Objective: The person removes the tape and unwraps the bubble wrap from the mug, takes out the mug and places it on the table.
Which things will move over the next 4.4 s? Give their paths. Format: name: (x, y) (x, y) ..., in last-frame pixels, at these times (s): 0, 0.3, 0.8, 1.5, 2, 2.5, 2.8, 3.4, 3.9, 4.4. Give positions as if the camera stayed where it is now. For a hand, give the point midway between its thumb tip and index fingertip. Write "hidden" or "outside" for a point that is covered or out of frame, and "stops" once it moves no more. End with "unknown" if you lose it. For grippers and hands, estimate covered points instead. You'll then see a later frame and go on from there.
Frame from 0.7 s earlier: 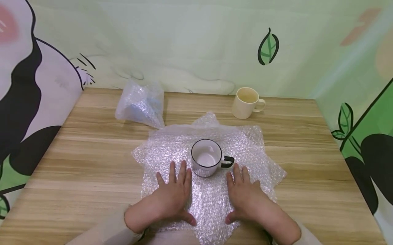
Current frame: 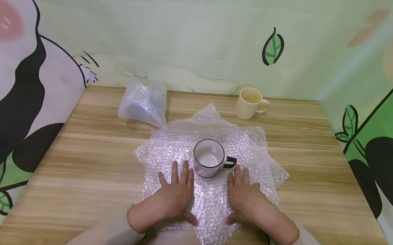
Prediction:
right hand: (225, 191) (224, 192) (227, 189) (231, 162) (225, 160) (222, 160) (223, 160) (225, 162) stops

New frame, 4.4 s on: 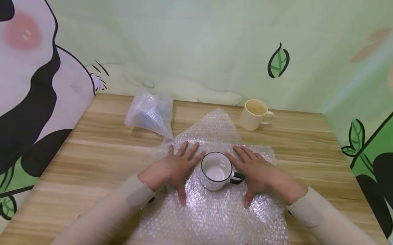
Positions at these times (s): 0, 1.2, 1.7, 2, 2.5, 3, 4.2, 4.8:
left hand: (194, 172) (196, 158) stops
right hand: (230, 174) (230, 162) stops

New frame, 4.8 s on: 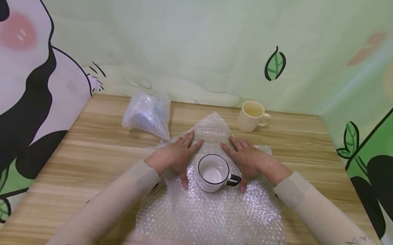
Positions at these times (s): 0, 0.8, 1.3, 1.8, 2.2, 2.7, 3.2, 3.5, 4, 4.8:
left hand: (194, 159) (188, 166) (190, 187) (187, 193) (187, 193) (188, 192) (198, 174) (195, 169) (205, 173) (209, 172)
right hand: (226, 163) (232, 168) (233, 189) (233, 198) (232, 200) (234, 200) (227, 178) (223, 176) stops

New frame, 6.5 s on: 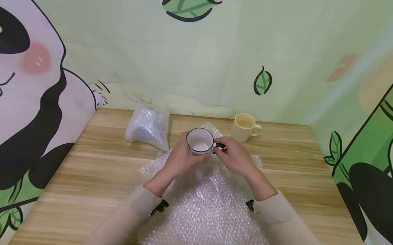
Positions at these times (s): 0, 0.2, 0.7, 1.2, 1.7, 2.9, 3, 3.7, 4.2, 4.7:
white mug with black rim and handle: (200, 144) (197, 139) (194, 127) (191, 115) (189, 117) (201, 124) (202, 124) (206, 124) stops
left hand: (199, 142) (196, 136) (193, 125) (190, 114) (189, 115) (201, 121) (202, 121) (206, 121) (204, 122) (200, 118)
right hand: (209, 143) (206, 139) (209, 130) (206, 124) (206, 125) (215, 130) (216, 130) stops

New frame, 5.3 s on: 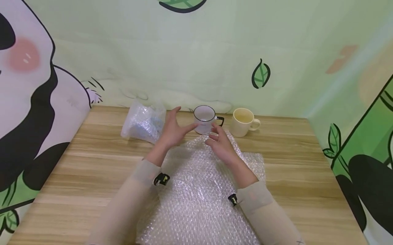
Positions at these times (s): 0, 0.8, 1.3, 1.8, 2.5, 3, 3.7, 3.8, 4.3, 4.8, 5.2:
bubble-wrapped blue mug: (144, 124) (144, 124) (148, 124) (147, 124) (148, 124) (149, 122) (157, 125) (159, 127) (170, 135) (185, 145) (200, 154)
left hand: (187, 115) (145, 107) (135, 114) (137, 117) (139, 117) (140, 116) (148, 124) (151, 126) (161, 136) (176, 144) (189, 152)
right hand: (206, 130) (183, 127) (169, 127) (160, 129) (158, 130) (160, 130) (171, 135) (173, 136) (184, 144) (198, 154) (211, 163)

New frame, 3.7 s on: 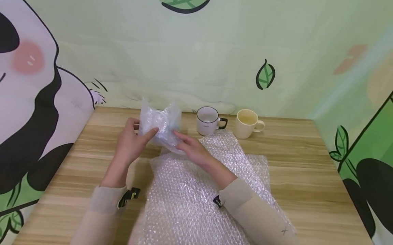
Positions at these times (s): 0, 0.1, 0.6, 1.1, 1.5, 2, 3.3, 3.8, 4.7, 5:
bubble-wrapped blue mug: (160, 127) (162, 128) (172, 137) (188, 146) (202, 156) (212, 170) (218, 180) (219, 179) (224, 179) (225, 179)
left hand: (151, 125) (153, 127) (164, 137) (178, 146) (191, 154) (201, 165) (210, 178) (211, 174) (219, 171) (218, 172)
right hand: (174, 136) (176, 138) (187, 146) (201, 156) (214, 165) (223, 179) (229, 172) (220, 170) stops

